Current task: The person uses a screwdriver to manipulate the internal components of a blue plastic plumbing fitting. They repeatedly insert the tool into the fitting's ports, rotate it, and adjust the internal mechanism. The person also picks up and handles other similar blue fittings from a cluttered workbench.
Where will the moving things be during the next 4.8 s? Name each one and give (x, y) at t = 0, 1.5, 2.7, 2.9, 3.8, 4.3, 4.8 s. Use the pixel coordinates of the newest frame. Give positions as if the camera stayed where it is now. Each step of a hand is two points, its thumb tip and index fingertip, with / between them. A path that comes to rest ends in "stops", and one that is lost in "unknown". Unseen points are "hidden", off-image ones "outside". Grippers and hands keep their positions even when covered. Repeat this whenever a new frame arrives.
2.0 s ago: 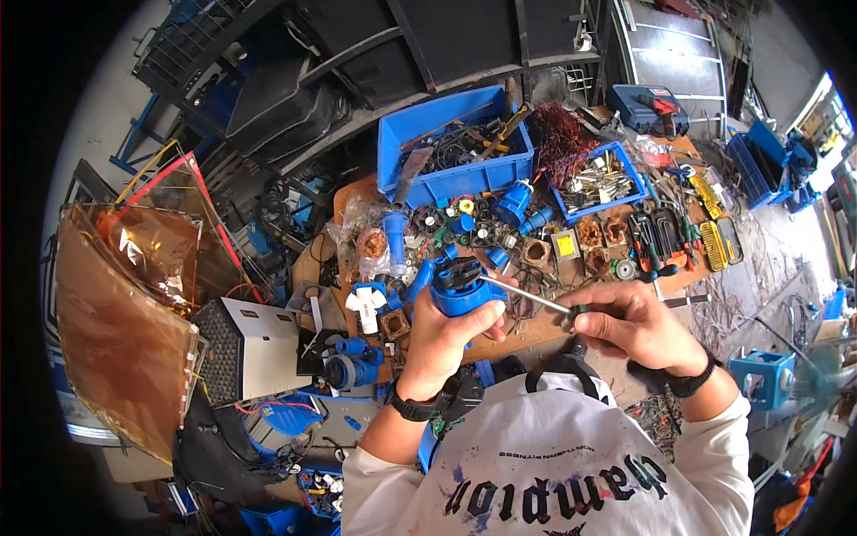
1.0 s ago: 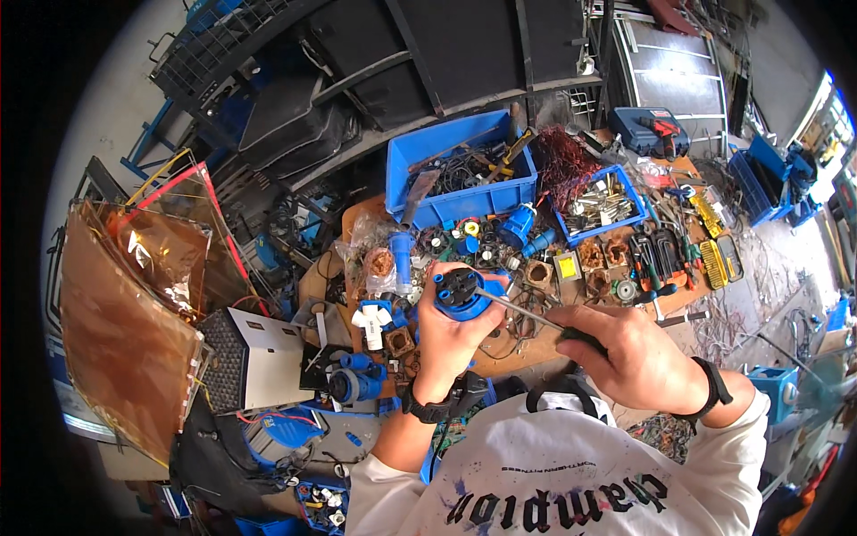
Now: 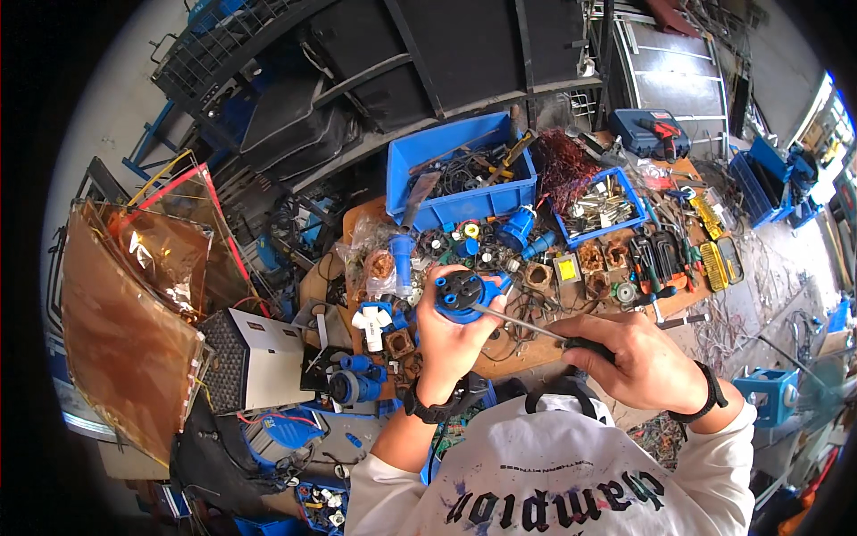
blue cylindrical fitting with black insert: (462, 296) (472, 310) (476, 335) (476, 336) (454, 322) (468, 322) (470, 322)
long screwdriver with green and black handle: (553, 335) (568, 322) (582, 341) (581, 342) (547, 342) (572, 330) (573, 334)
left hand: (501, 300)/(470, 275) (501, 314)/(503, 292) (490, 356)/(504, 306) (492, 359)/(502, 309) (468, 351)/(483, 304) (452, 340)/(493, 290) (485, 345)/(490, 292)
right hand: (572, 357)/(561, 328) (586, 345)/(576, 322) (607, 365)/(593, 343) (609, 367)/(593, 347) (577, 354)/(548, 354) (594, 357)/(580, 337) (600, 357)/(587, 335)

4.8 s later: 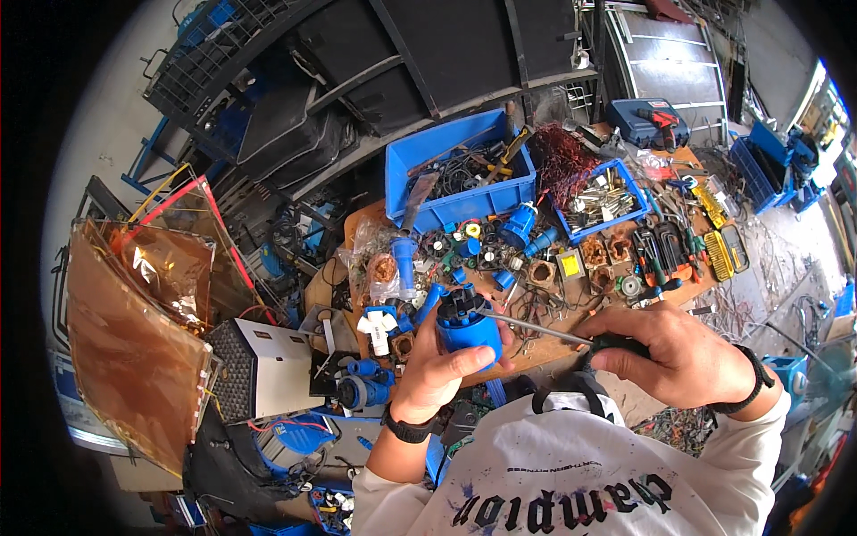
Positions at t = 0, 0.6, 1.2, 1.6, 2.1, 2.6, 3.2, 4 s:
blue cylindrical fitting with black insert: (469, 330) (457, 306) (450, 302) (450, 298) (447, 299) (451, 298) (451, 291) (456, 289)
long screwdriver with green and black handle: (573, 339) (552, 340) (534, 337) (535, 330) (526, 332) (531, 330) (527, 313) (536, 325)
left hand: (484, 353)/(488, 297) (499, 314)/(464, 278) (489, 306)/(453, 276) (488, 300)/(455, 273) (486, 298)/(450, 273) (489, 301)/(456, 273) (484, 292)/(450, 268) (489, 290)/(455, 267)
right hand: (600, 363)/(587, 339) (574, 369)/(567, 335) (547, 358)/(538, 336) (549, 352)/(543, 326) (534, 346)/(525, 345) (541, 338)/(520, 342) (538, 330)/(540, 310) (544, 322)/(536, 350)

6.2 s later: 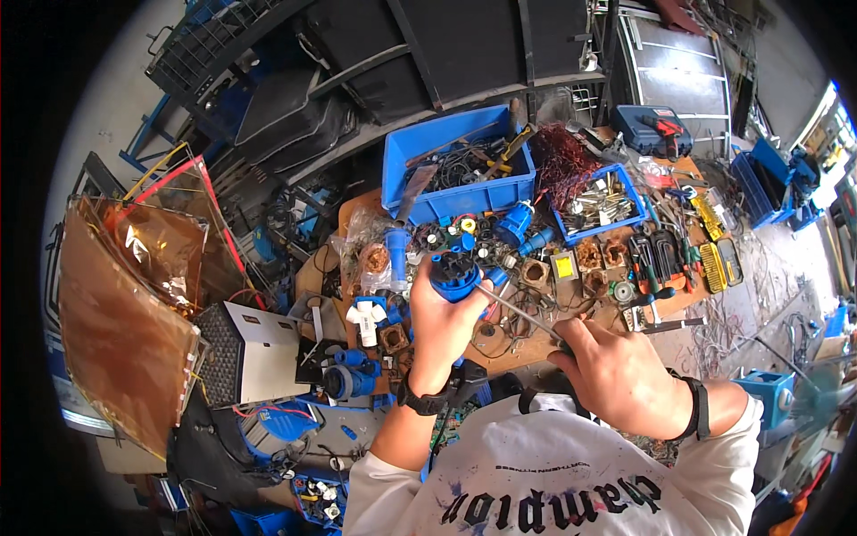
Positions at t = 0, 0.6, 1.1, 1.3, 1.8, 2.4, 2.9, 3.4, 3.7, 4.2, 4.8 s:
blue cylindrical fitting with black insert: (455, 276) (463, 291) (445, 284) (449, 287) (461, 291) (456, 297) (460, 298) (464, 298) (465, 280) stops
long screwdriver with green and black handle: (548, 331) (542, 333) (539, 335) (534, 334) (543, 335) (536, 339) (538, 338) (541, 340) (540, 321) (550, 317) (542, 307)
left hand: (490, 283)/(466, 262) (499, 294)/(477, 271) (482, 284)/(449, 257) (487, 288)/(452, 259) (496, 294)/(461, 265) (495, 300)/(465, 273) (497, 303)/(470, 277) (500, 305)/(474, 277) (498, 292)/(475, 263) (493, 283)/(476, 266) (504, 293)/(480, 270)
right hand: (556, 359)/(567, 332) (548, 358)/(554, 348) (547, 346)/(541, 366) (542, 347)/(540, 364) (548, 343)/(551, 363) (541, 351)/(535, 362) (545, 348)/(534, 360) (546, 349)/(536, 359) (548, 335)/(542, 347) (580, 341)/(564, 312) (579, 336)/(558, 302)

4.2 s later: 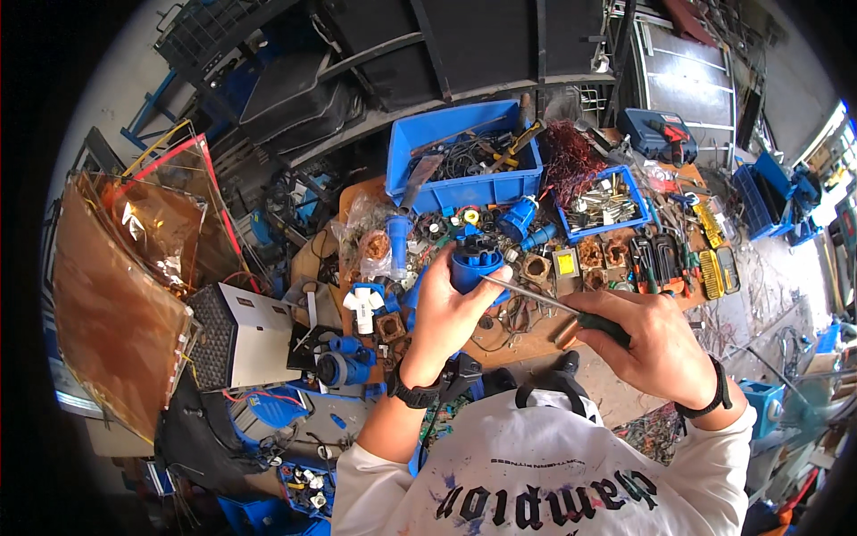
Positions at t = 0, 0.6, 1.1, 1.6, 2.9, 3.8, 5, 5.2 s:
blue cylindrical fitting with black insert: (477, 267) (478, 273) (477, 268) (479, 268) (472, 268) (481, 268) (460, 267) (458, 267)
long screwdriver with green and black handle: (564, 308) (558, 298) (545, 293) (549, 289) (562, 283) (554, 286) (537, 305) (534, 305)
left hand: (506, 272)/(489, 254) (518, 282)/(493, 259) (506, 274)/(477, 251) (501, 274)/(470, 252) (511, 280)/(482, 257) (517, 280)/(469, 244) (493, 282)/(478, 251) (490, 281)/(474, 250)
right hand: (592, 334)/(578, 304) (593, 328)/(575, 292) (585, 333)/(562, 283) (569, 316)/(558, 283) (613, 320)/(584, 279) (596, 323)/(575, 280) (554, 333)/(547, 303) (550, 332)/(545, 304)

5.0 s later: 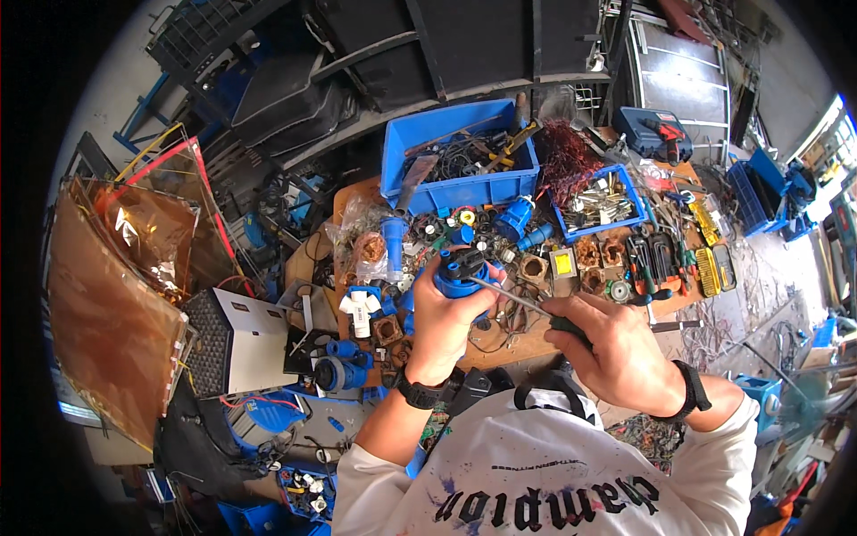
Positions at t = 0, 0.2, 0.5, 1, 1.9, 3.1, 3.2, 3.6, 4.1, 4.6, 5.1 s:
blue cylindrical fitting with black insert: (461, 273) (459, 273) (457, 272) (459, 276) (471, 324) (474, 302) (471, 302) (476, 313) (467, 279) (453, 261) (450, 261)
long screwdriver with green and black handle: (541, 311) (537, 311) (534, 311) (531, 319) (578, 321) (570, 328) (570, 331) (578, 332) (566, 307) (541, 299) (528, 305)
left hand: (495, 288)/(479, 256) (492, 287)/(475, 255) (488, 285)/(476, 256) (491, 287)/(470, 256) (474, 338)/(498, 286) (501, 316)/(493, 275) (503, 317)/(495, 280) (484, 316)/(493, 277) (509, 294)/(491, 269) (482, 268)/(470, 246) (479, 270)/(467, 247)
right hand: (559, 339)/(551, 308) (555, 338)/(548, 310) (549, 338)/(544, 313) (547, 343)/(543, 319) (607, 351)/(599, 320) (590, 361)/(587, 330) (590, 362)/(587, 331) (605, 361)/(599, 330) (589, 343)/(596, 318) (549, 328)/(552, 300) (539, 334)/(541, 309)

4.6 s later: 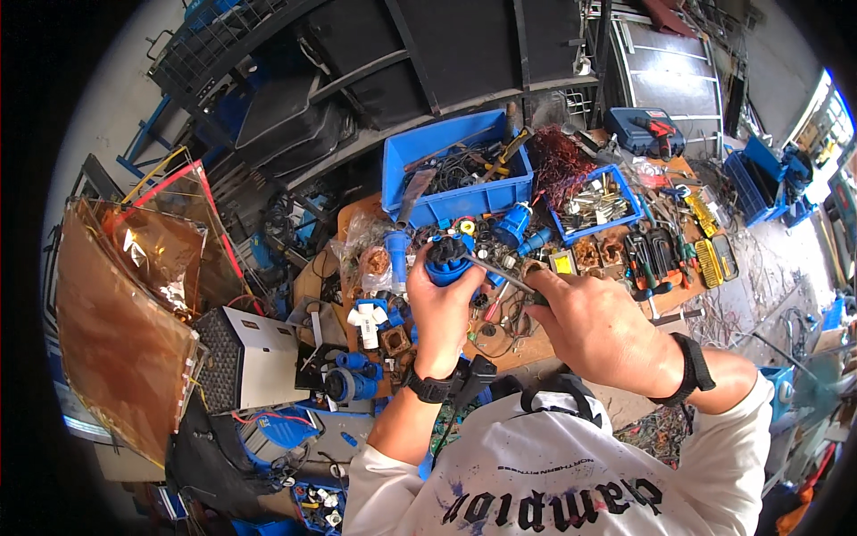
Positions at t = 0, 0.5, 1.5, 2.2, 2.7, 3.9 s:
blue cylindrical fitting with black insert: (447, 261) (445, 262) (450, 285) (450, 288) stops
long screwdriver with green and black handle: (529, 289) (519, 297) (538, 307) (528, 313) (524, 316) (523, 325)
left hand: (475, 267)/(462, 246) (472, 269)/(460, 249) (481, 299)/(476, 272) (477, 304)/(468, 272) stops
right hand: (538, 316)/(539, 290) (530, 324)/(532, 301) (550, 332)/(552, 306) (536, 335)/(536, 311) (530, 336)/(531, 315) (526, 344)/(526, 326)

